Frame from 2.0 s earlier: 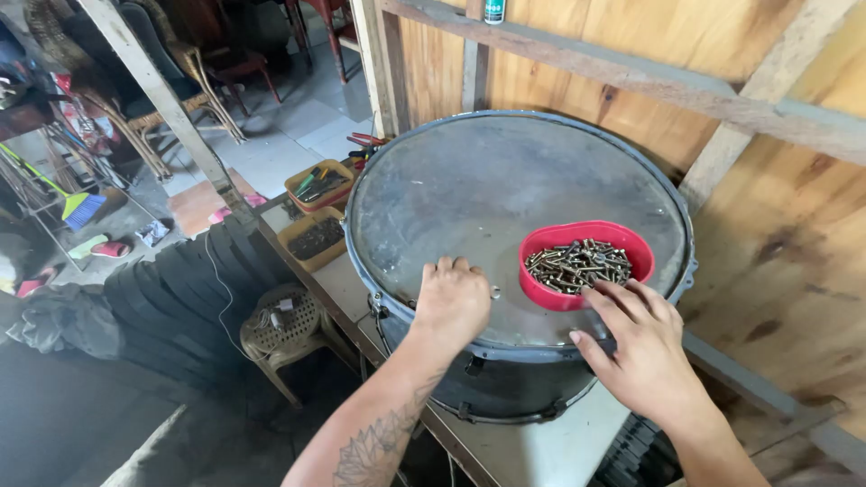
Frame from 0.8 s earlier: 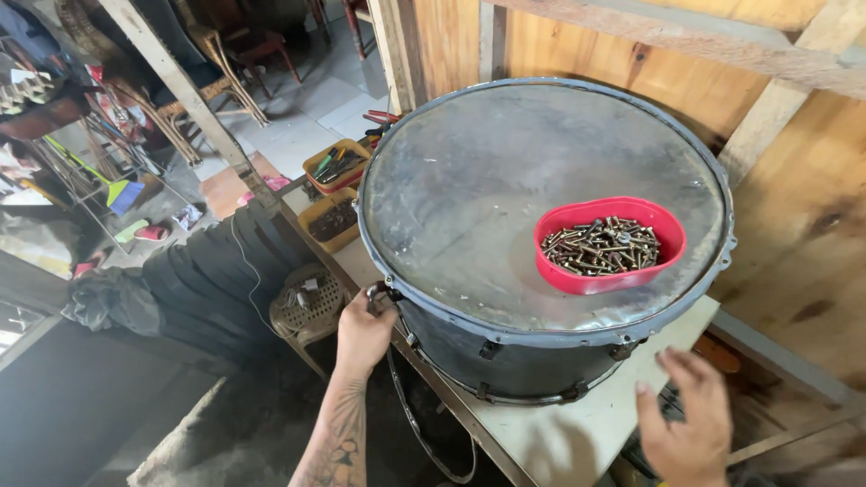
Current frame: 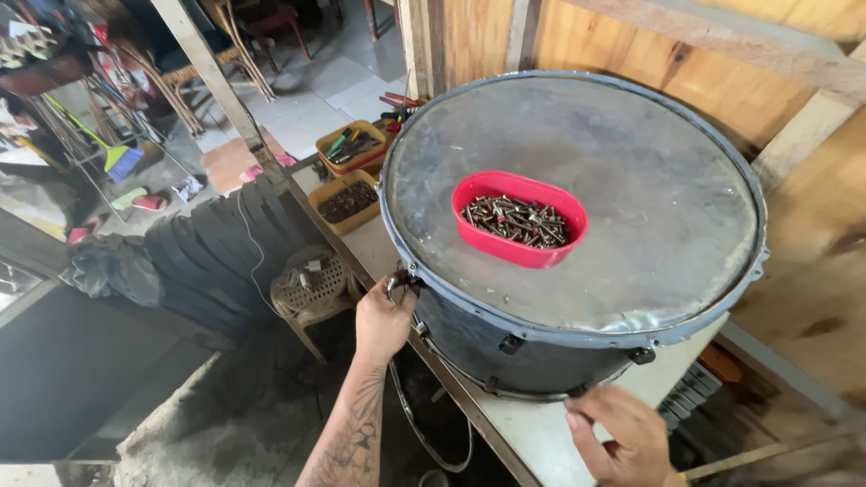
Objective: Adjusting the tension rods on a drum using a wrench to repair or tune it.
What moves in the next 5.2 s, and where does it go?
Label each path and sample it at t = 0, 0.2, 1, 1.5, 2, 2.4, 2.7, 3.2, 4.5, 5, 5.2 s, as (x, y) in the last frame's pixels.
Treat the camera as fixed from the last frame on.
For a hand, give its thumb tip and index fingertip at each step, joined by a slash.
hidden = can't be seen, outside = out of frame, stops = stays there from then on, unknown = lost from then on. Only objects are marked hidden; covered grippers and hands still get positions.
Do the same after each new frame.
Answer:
silver combination wrench: (391, 285) (396, 286) (520, 384) (458, 436) (418, 470) (493, 404) (512, 369) (522, 352) (561, 406) (602, 390) (604, 383)
hex-head tension rod: (413, 269) (412, 269) (549, 346) (549, 346) (549, 346) (549, 346) (549, 346) (543, 349) (539, 350) (546, 346) (547, 344)
left hand: (411, 291)/(412, 282) (415, 298)/(415, 283) (533, 395)/(527, 351) unknown
right hand: (573, 409)/(565, 406) (593, 417)/(615, 383) (668, 338)/(676, 306) (640, 407)/(640, 393) (572, 388)/(561, 372) (561, 366)/(550, 373) (571, 364)/(548, 368) (582, 353)/(548, 362) (595, 330)/(545, 363) stops

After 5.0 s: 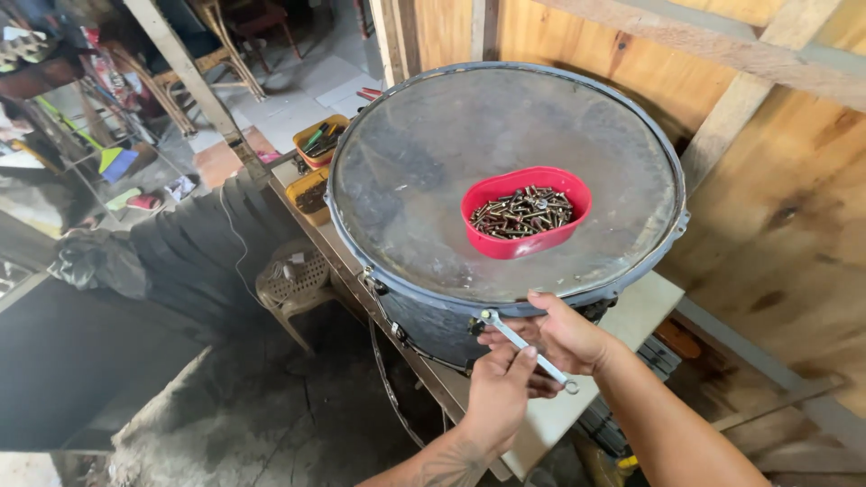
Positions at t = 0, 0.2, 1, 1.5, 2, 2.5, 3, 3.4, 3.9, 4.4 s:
silver combination wrench: (529, 350) (530, 343) (450, 339) (450, 314) (452, 329) (448, 328) (467, 351) (528, 344) (504, 368) (453, 338)
left hand: (532, 345)/(547, 352) (536, 340)/(555, 352) (440, 354)/(443, 331) (438, 318)/(445, 309) (443, 343)/(442, 319) (437, 337)/(440, 318) (466, 366)/(466, 361) (554, 345)/(560, 349) (481, 385)/(490, 372) (436, 348)/(441, 338)

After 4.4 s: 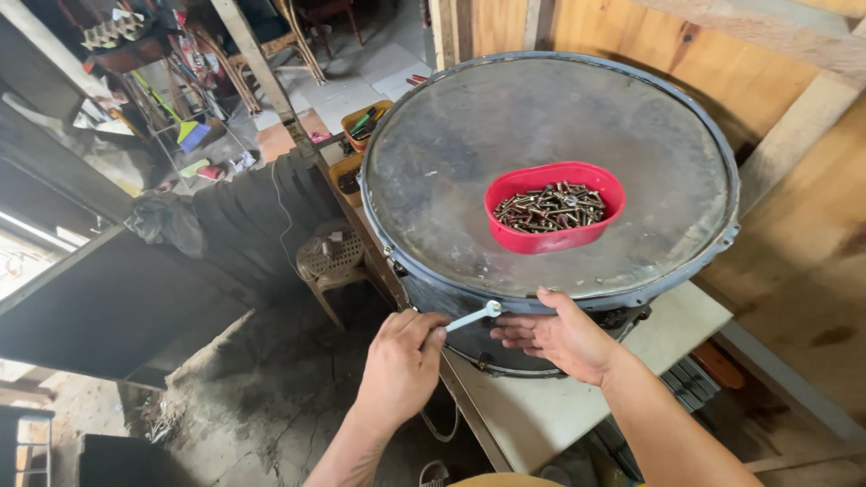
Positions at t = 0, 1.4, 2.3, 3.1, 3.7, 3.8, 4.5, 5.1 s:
silver combination wrench: (459, 323) (464, 322) (528, 353) (466, 320) (465, 305) (463, 299) (464, 314) (559, 359)
left hand: (441, 330)/(447, 322) (456, 321)/(454, 327) (536, 345)/(543, 355) (458, 325)/(460, 323) (457, 303)/(453, 301) (456, 300)/(450, 295) (458, 312)/(443, 319) (568, 354)/(571, 358)

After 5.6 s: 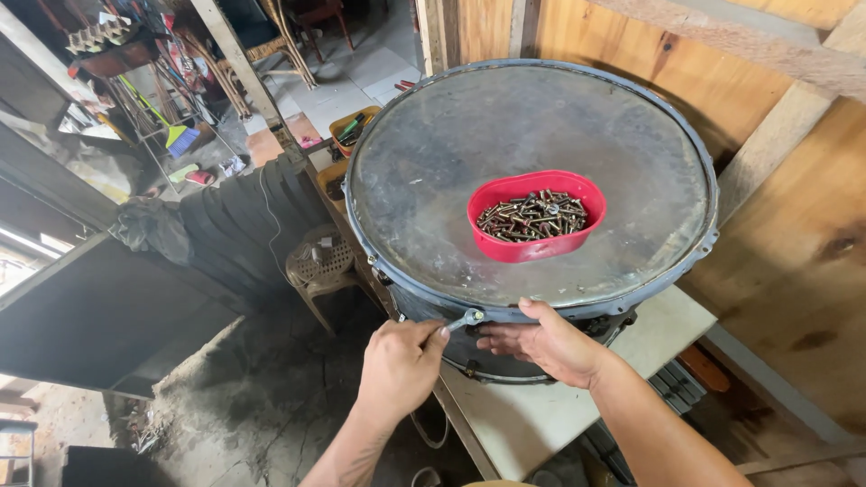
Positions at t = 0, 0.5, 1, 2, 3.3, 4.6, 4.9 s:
silver combination wrench: (449, 327) (462, 334) (500, 365) (453, 312) (519, 351) (443, 319) (444, 318)
left hand: (444, 333)/(446, 328) (461, 341)/(467, 359) (506, 368)/(509, 381) (448, 315)/(433, 304) (528, 347)/(533, 353) (432, 316)/(434, 312) (434, 313)/(436, 311)

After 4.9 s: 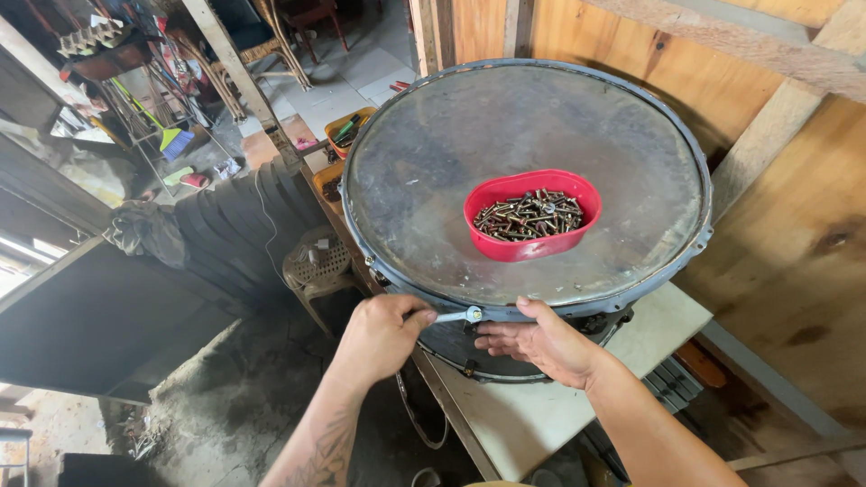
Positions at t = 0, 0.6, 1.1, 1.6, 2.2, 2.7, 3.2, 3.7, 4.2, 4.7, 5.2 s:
silver combination wrench: (441, 318) (523, 344) (450, 333) (453, 327) (501, 360) (451, 325) (524, 343) (459, 336) (451, 321) (554, 366) (455, 333)
left hand: (431, 314)/(433, 311) (523, 336)/(528, 328) (446, 344)/(449, 330) (447, 336)/(442, 351) (513, 373)/(514, 371) (450, 330)/(449, 320) (511, 332)/(516, 347) (460, 344)/(460, 330) (445, 324)/(449, 321) (551, 350)/(557, 355) (457, 336)/(458, 329)
right hand: (522, 297)/(473, 327) (518, 301)/(492, 346) (519, 302)/(474, 333) (519, 300)/(473, 330) (518, 303)/(476, 331) (519, 301)/(474, 331) (517, 301)/(496, 341) (519, 301)/(475, 332) (520, 297)/(474, 327) (516, 303)/(497, 341) (519, 303)/(473, 332)

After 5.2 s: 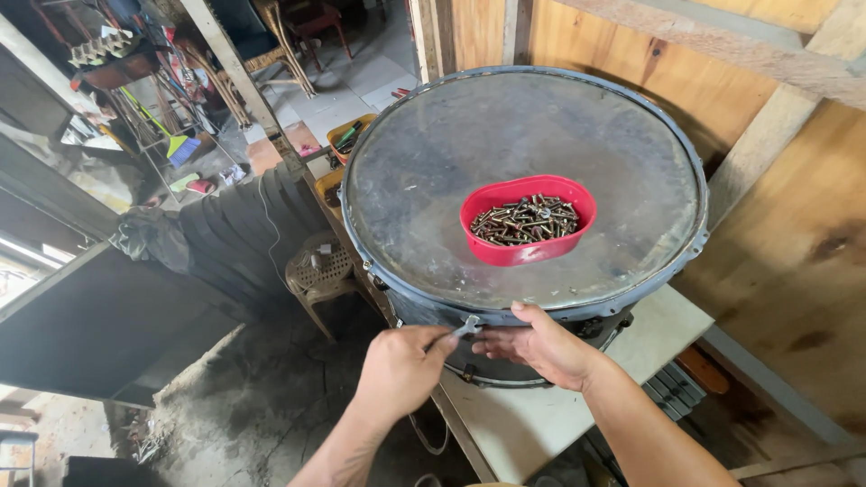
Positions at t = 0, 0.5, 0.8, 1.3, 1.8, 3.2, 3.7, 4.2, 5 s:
silver combination wrench: (452, 335) (500, 362) (503, 344) (456, 340) (455, 339) (453, 339) (462, 280) (462, 251) (462, 251)
left hand: (454, 338)/(455, 331) (497, 343)/(506, 343) (514, 356)/(524, 352) (471, 333)/(457, 320) (471, 326)/(460, 329) (470, 326)/(462, 328) (462, 292)/(464, 266) (250, 229)/(261, 226) (468, 328)/(461, 319)

